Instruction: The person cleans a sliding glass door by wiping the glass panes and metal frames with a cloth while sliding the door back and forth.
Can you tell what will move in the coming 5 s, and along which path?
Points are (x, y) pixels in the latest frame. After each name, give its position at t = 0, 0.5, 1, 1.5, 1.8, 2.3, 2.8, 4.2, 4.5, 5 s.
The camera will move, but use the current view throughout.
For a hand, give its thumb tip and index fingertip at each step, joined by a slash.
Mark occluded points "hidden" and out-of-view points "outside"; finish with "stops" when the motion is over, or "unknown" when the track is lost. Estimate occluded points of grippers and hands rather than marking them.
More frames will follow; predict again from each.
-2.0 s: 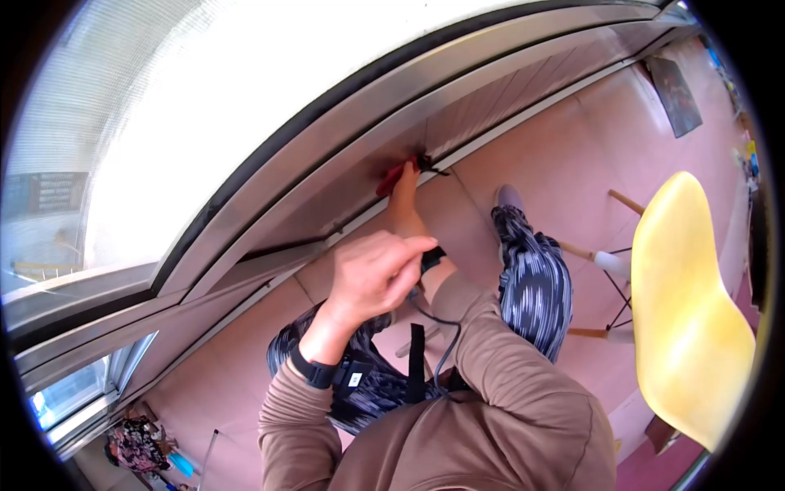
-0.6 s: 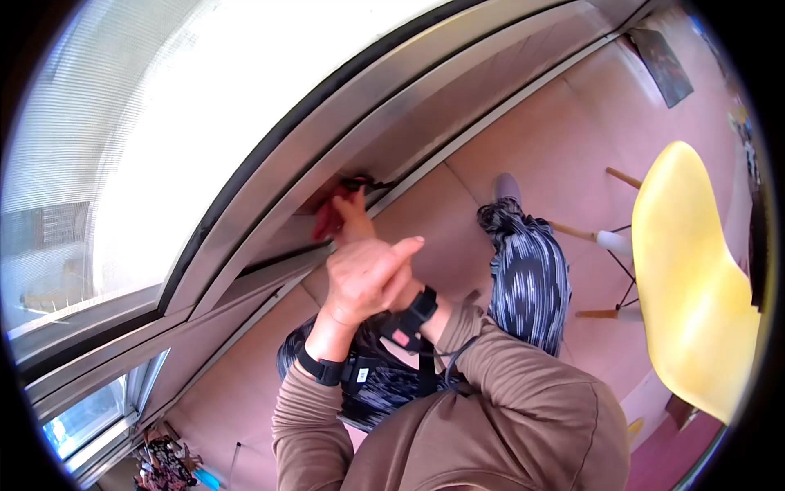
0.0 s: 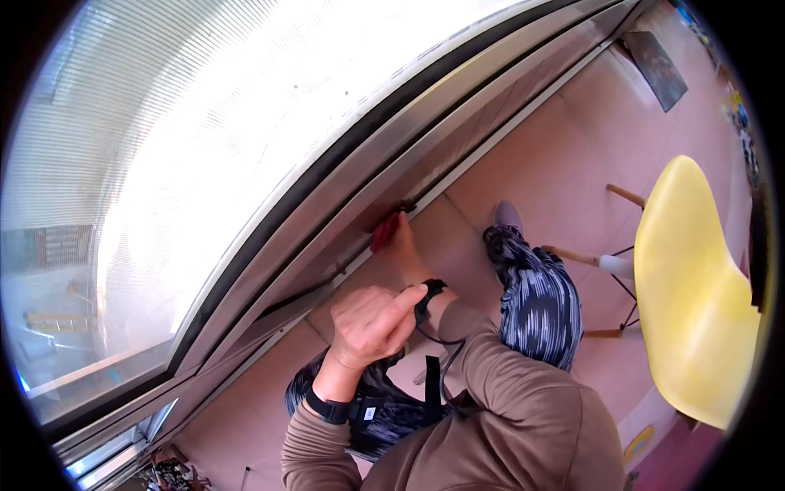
pink and black cleaning cloth: (389, 227) (398, 186) (424, 174) (427, 187) (477, 105) (432, 182) (459, 130) (516, 51) (517, 63) (475, 146)
left hand: (406, 300)/(422, 288) (380, 291)/(397, 279) (387, 274)/(408, 259) (396, 266)/(415, 251) (408, 277)/(430, 264) (415, 267)/(439, 252) (410, 272)/(430, 258) (425, 265)/(441, 251) (430, 263)/(449, 250) (421, 258)/(438, 241)
right hand: (400, 211)/(389, 226) (394, 187)/(414, 166) (411, 178)/(436, 160) (435, 172)/(430, 167) (449, 116)/(479, 90) (446, 166)/(449, 162) (458, 126)/(472, 114) (515, 41)/(521, 37) (504, 66)/(519, 57) (486, 126)/(479, 127)

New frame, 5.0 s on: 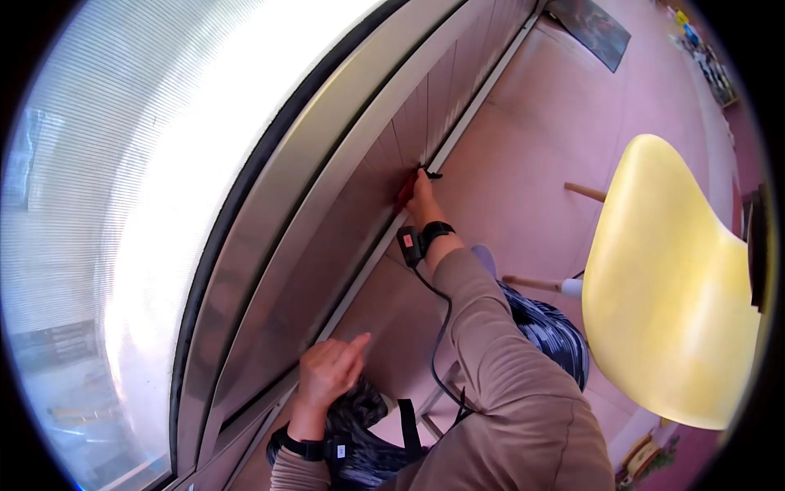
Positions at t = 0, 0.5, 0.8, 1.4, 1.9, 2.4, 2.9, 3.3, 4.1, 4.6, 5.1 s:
pink and black cleaning cloth: (411, 185) (475, 37) (439, 131) (467, 73) (458, 114) (382, 224) (309, 347) outside outside outside outside
left hand: (356, 351)/(367, 337) (369, 356)/(381, 342) (373, 353)/(384, 338) (376, 355)/(386, 340) (380, 365)/(394, 346) (383, 371)/(393, 357) outside outside outside outside outside
right hand: (419, 162)/(413, 162) (476, 25)/(480, 12) (444, 120)/(450, 115) (472, 62)/(475, 52) (464, 97)/(464, 91) (390, 202)/(377, 200) (310, 333)/(292, 327) outside (383, 429)/(368, 409) (408, 413)/(392, 393) (428, 393)/(413, 374)

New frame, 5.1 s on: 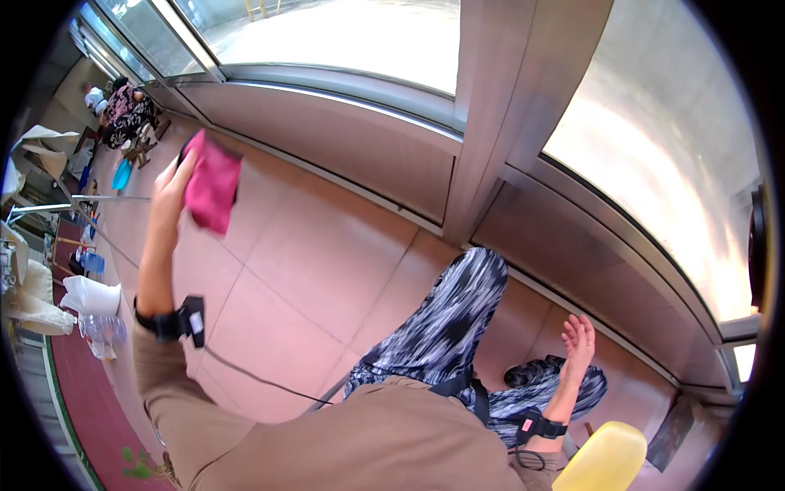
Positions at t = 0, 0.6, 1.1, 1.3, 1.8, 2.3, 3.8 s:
pink and black cleaning cloth: (211, 182) (287, 270) (311, 272) (288, 349) (269, 409) (281, 224) outside
left hand: (197, 159)/(210, 161) (271, 254)/(278, 256) (301, 257)/(304, 261) (304, 342)/(298, 339) (282, 408)/(281, 395) (304, 218)/(294, 200) unknown
right hand: (583, 326)/(582, 316) (522, 451)/(507, 443) (479, 407)/(471, 411) (478, 424)/(475, 429) (531, 427)/(535, 438) (553, 325)/(547, 311) (586, 323)/(607, 306)

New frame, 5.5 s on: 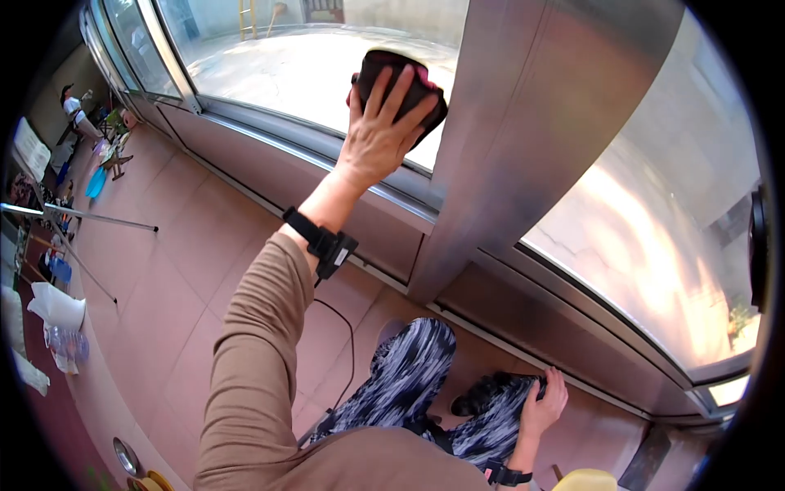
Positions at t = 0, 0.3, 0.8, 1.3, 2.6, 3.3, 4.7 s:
pink and black cleaning cloth: (395, 96) (395, 156) outside (563, 132) (346, 173) (414, 255) (428, 272)
left hand: (417, 124)/(433, 96) (389, 182)/(417, 167) unknown

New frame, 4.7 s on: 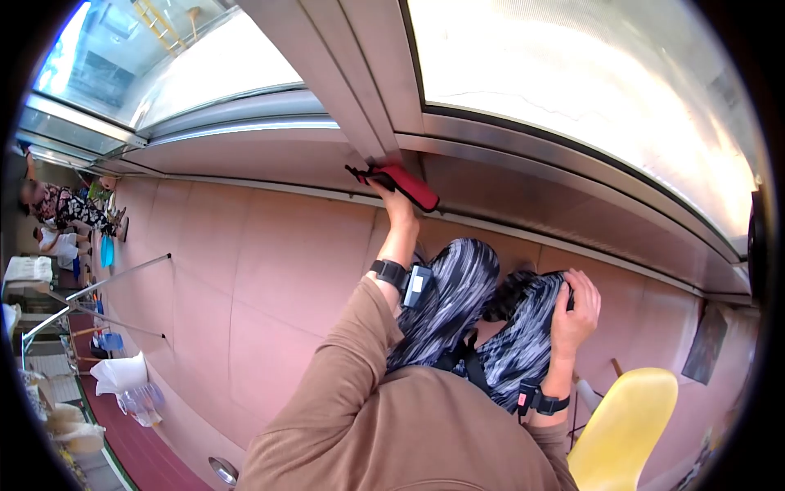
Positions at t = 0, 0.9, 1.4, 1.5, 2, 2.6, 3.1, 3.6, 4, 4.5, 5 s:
pink and black cleaning cloth: (402, 184) (367, 128) (384, 154) (386, 155) (358, 100) (346, 112) (351, 112) (353, 114) (319, 76) (353, 137) (324, 134)
left hand: (395, 173)/(368, 171) (392, 133)/(330, 119) (401, 159)/(354, 145) (400, 160)/(357, 150) (344, 92)/(329, 90) (367, 113)/(328, 105) (376, 120)/(327, 101) (373, 122)/(335, 100) (337, 78)/(296, 63) (385, 138)/(339, 126) (316, 127)/(310, 126)
right hand: (569, 286)/(570, 277) (569, 287)/(570, 278) (567, 288)/(569, 279) (567, 287)/(571, 279) (414, 335)/(406, 322) (380, 276)/(374, 243) (370, 272)/(366, 239) (456, 267)/(464, 250) (564, 280)/(575, 267) (565, 280)/(570, 267) (562, 283)/(565, 274)

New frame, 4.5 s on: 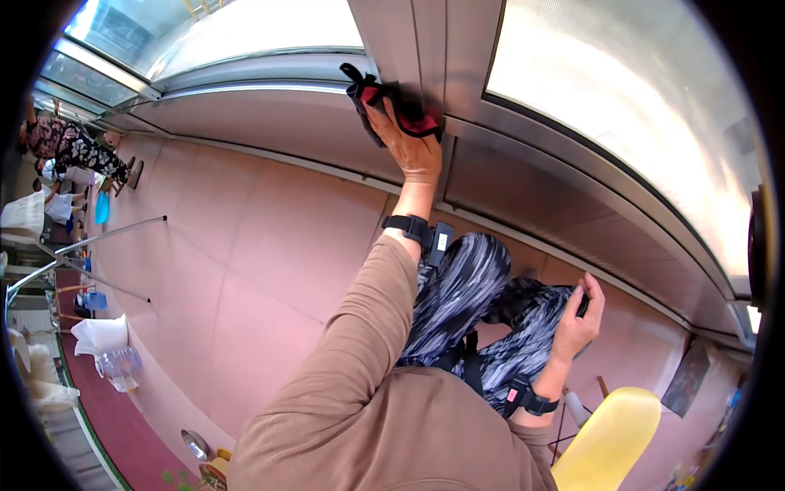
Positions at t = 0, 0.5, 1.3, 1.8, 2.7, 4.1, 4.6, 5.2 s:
pink and black cleaning cloth: (392, 110) (358, 104) (388, 155) (408, 147) hidden hidden hidden hidden
left hand: (426, 117)/(380, 97) (352, 95)/(343, 94) (383, 138)/(387, 139) (357, 142)/(392, 121) (412, 234)/(422, 193) (382, 235)/(385, 219) (390, 232)/(389, 217) (401, 228)/(402, 216)

